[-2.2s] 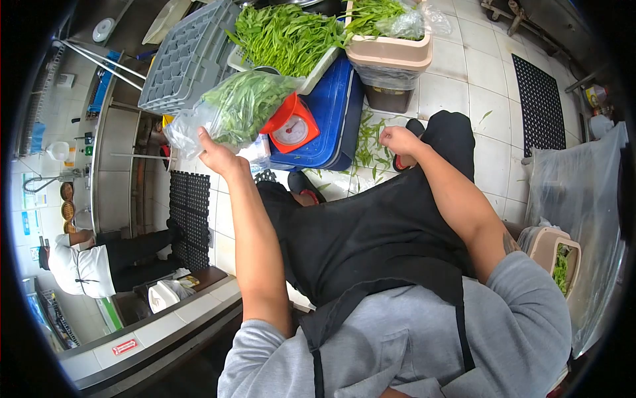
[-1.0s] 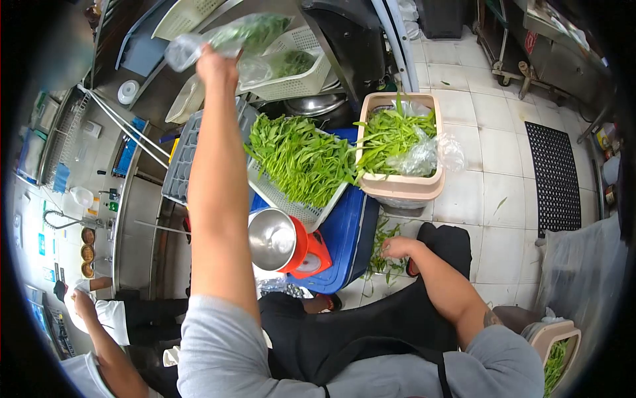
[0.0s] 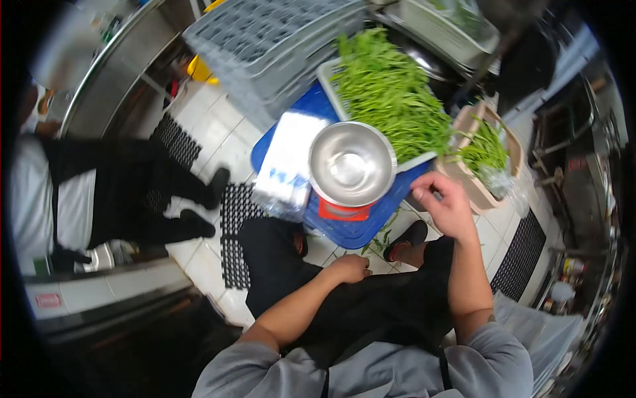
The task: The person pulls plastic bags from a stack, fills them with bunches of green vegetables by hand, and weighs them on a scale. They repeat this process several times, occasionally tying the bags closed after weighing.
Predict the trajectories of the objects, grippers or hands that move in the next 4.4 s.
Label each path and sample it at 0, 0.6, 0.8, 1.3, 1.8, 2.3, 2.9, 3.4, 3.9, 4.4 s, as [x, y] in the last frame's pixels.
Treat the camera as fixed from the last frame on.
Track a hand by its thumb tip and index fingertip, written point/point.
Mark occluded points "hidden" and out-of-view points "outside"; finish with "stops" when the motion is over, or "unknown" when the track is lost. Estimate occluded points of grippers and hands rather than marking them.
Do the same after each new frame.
clear plastic bag: hidden hidden hidden [270, 166] [303, 220] [424, 345] [461, 294] [439, 286] [431, 284] [393, 278]
left hand: [371, 272]/[366, 267] [258, 191]/[261, 193] [256, 189]/[258, 190] [277, 193]/[269, 189] [259, 182]/[248, 175] [435, 319]/[447, 296] [441, 261]/[441, 260] [396, 257]/[394, 255] [431, 317]/[425, 304] [375, 270]/[383, 264]
right hand: [416, 193]/[415, 186] [281, 205]/[283, 193] [280, 197]/[284, 194] [264, 193]/[271, 193] [406, 278]/[389, 284] [443, 346]/[457, 317] [492, 301]/[483, 303] [483, 299]/[478, 305] [433, 298]/[422, 301] [419, 290]/[420, 298]

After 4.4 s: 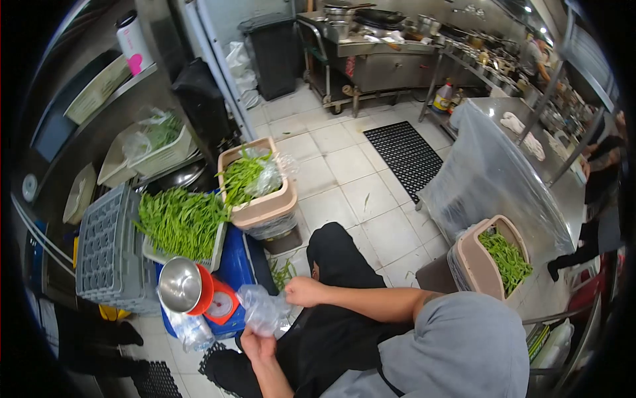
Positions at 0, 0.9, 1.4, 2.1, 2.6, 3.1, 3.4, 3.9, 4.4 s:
clear plastic bag: [262, 310] [267, 296] [267, 299] [266, 296] [274, 306] stops
left hand: [250, 318]/[252, 310] [251, 304]/[247, 299] [253, 320]/[250, 308] [250, 319]/[248, 310] [266, 331]/[266, 318] [272, 330]/[279, 322] stops
right hand: [285, 297]/[298, 299] [270, 306]/[269, 296] [286, 271]/[283, 274] [288, 280]/[283, 275] [274, 281]/[274, 281] [194, 235]/[187, 232] [174, 239]/[164, 239] [172, 224]/[158, 226] [172, 222]/[157, 226]

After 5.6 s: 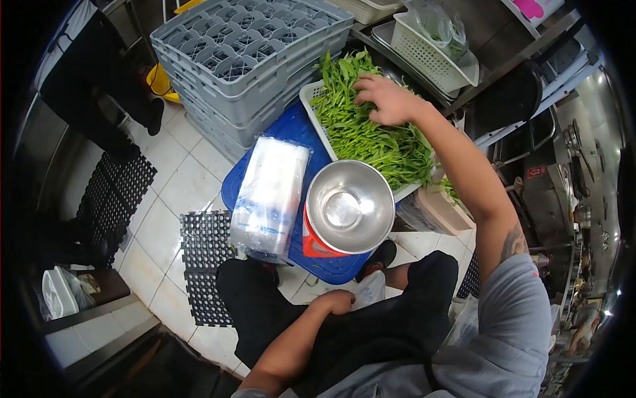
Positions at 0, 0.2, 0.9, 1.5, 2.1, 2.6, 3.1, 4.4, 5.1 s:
clear plastic bag: [369, 290] [369, 288] [367, 290] [367, 290] [367, 289] [367, 291] [367, 291] [367, 289] [397, 309]
large bunch of leafy greens: hidden hidden hidden hidden hidden hidden [408, 121] [419, 116] [457, 99]
left hand: [344, 308]/[352, 304] [346, 306]/[352, 304] [347, 307]/[351, 305] [346, 308]/[351, 305] [346, 306]/[351, 305] [346, 308]/[351, 306] [345, 307]/[351, 305] [344, 304]/[350, 302] [385, 309]/[394, 301]
right hand: [376, 113]/[360, 102] [353, 102]/[335, 97] [372, 86]/[357, 81] [389, 147]/[374, 110] [364, 97]/[351, 88] [397, 148]/[368, 109] [397, 133]/[385, 113] [413, 115]/[407, 89] [472, 81]/[465, 76]

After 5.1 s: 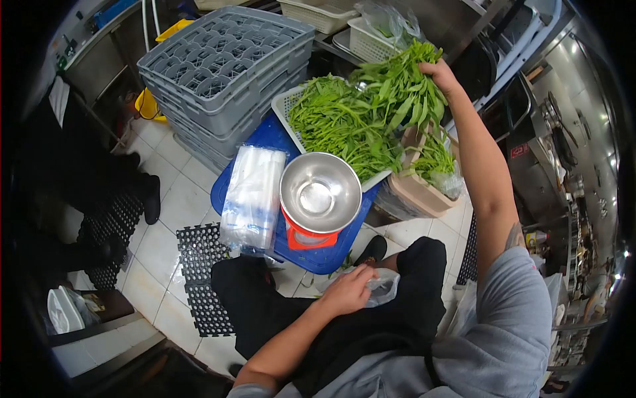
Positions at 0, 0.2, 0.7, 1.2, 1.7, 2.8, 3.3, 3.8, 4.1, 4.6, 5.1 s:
clear plastic bag: [379, 286] [421, 271] [400, 257] [403, 188] [387, 199] [401, 205] [417, 185] [438, 127] [463, 210] [460, 248] [454, 235]
large bunch of leafy greens: [407, 85] [421, 97] [420, 133] [419, 126] [408, 142] [423, 146] [424, 149] [478, 208] [447, 279] [436, 278] [429, 268]
left hand: [367, 287]/[374, 278] [413, 268]/[409, 250] [415, 209]/[388, 202] [392, 123]/[369, 109] [395, 122]/[387, 118] [417, 132]/[407, 122] [421, 151]/[418, 110] [429, 112]/[411, 108] [456, 201]/[455, 200] [445, 276]/[442, 268] [436, 269]/[437, 260]
right hand: [418, 66]/[412, 63] [436, 79]/[428, 73] [437, 112]/[430, 108] [423, 108]/[417, 101] [414, 129]/[408, 117] [432, 125]/[420, 124] [442, 133]/[428, 130] [497, 184]/[483, 173] [455, 250]/[447, 243] [448, 249]/[443, 248] [462, 233]/[458, 232]

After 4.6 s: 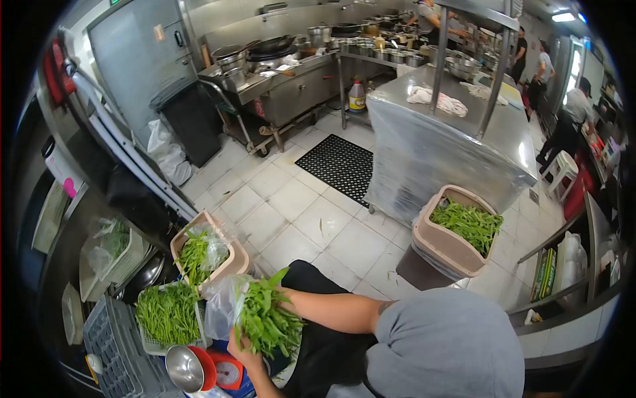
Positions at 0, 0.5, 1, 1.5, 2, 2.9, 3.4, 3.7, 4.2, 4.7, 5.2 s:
clear plastic bag: [225, 306] [217, 305] [205, 312] [231, 318] [239, 325] [255, 342] [262, 372] [265, 376] [261, 382] stops
large bunch of leafy greens: [266, 316] [255, 320] [237, 304] [236, 315] [238, 328] [256, 341] [262, 374] [266, 377] [261, 384] stops
left hand: [240, 330]/[239, 325] [242, 328]/[239, 320] [247, 326]/[253, 332] [271, 324]/[269, 335] [265, 321]/[262, 328] [219, 343]/[231, 354] [234, 357]/[246, 368] [262, 364]/[272, 374] [260, 364]/[267, 367] stops
right hand: [238, 303]/[237, 306] [233, 281]/[231, 284] [228, 285]/[227, 288] [229, 290]/[227, 295] [223, 303]/[229, 305] [269, 344]/[270, 333] [247, 353]/[243, 347] [198, 332]/[195, 332] [162, 318]/[161, 318] [157, 321]/[155, 324] [149, 321]/[143, 327]

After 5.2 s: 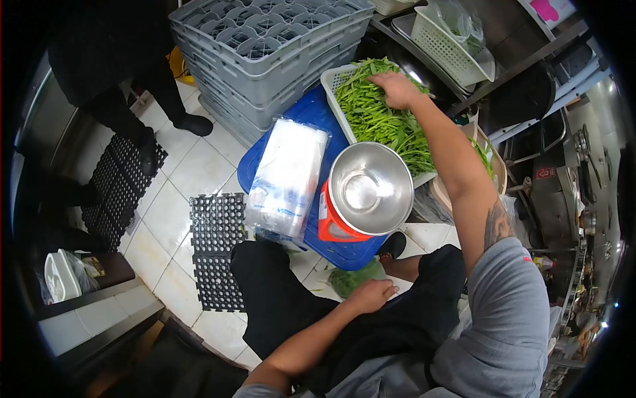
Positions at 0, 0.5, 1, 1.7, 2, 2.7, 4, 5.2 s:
clear plastic bag: [356, 278] [356, 278] [357, 279] [358, 280] [358, 278] [367, 284] [427, 266] [413, 298]
large bunch of leafy greens: [353, 279] [353, 279] [354, 280] [355, 281] [355, 279] [359, 286] [447, 277] [414, 317]
small bunch of leafy greens: hidden [407, 89] [415, 69] [430, 100] [415, 107] [486, 127] [392, 283] [405, 282]
left hand: [397, 289]/[386, 293] [397, 289]/[388, 292] [397, 289]/[388, 292] [398, 291]/[388, 294] [398, 289]/[388, 292] [394, 279]/[384, 286] [432, 305]/[430, 300] [434, 276]/[420, 283]
right hand: [388, 93]/[372, 79] [399, 79]/[392, 68] [411, 51]/[410, 42] [420, 82]/[425, 78] [405, 97]/[414, 89] [511, 101]/[502, 102] [419, 241]/[415, 237] [409, 289]/[408, 280]

